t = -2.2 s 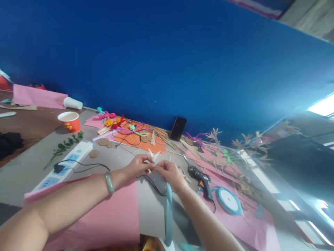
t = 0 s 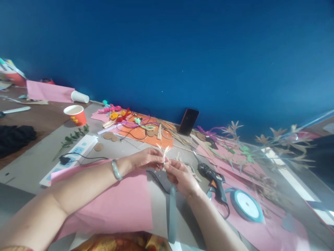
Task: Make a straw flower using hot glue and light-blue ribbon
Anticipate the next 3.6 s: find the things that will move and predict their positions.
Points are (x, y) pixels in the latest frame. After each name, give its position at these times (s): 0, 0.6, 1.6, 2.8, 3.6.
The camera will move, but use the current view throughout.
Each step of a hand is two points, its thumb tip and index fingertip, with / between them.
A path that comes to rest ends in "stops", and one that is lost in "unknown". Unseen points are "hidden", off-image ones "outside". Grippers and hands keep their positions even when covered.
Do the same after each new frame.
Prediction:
pale straw flower: (164, 155) (164, 154) (163, 154) (162, 150) (156, 134)
light-blue ribbon strip: (173, 208) (174, 209) (174, 208) (175, 208) (169, 183)
left hand: (166, 161)/(166, 162) (166, 161)/(163, 163) (168, 160)/(163, 162) (165, 156)/(161, 159) (158, 141)/(155, 142)
right hand: (165, 164)/(164, 168) (164, 165)/(165, 168) (164, 163)/(165, 167) (165, 160)/(164, 163) (158, 141)/(157, 149)

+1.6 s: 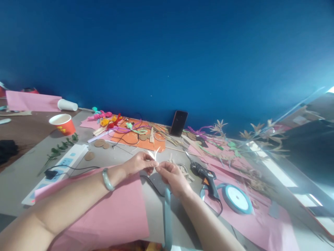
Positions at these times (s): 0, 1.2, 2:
pale straw flower: (155, 157) (154, 153) (147, 138)
light-blue ribbon strip: (168, 211) (170, 211) (163, 185)
left hand: (160, 163)/(155, 166) (157, 159)/(154, 162) (150, 144)/(147, 146)
right hand: (156, 166)/(158, 170) (158, 163)/(157, 166) (150, 144)/(149, 152)

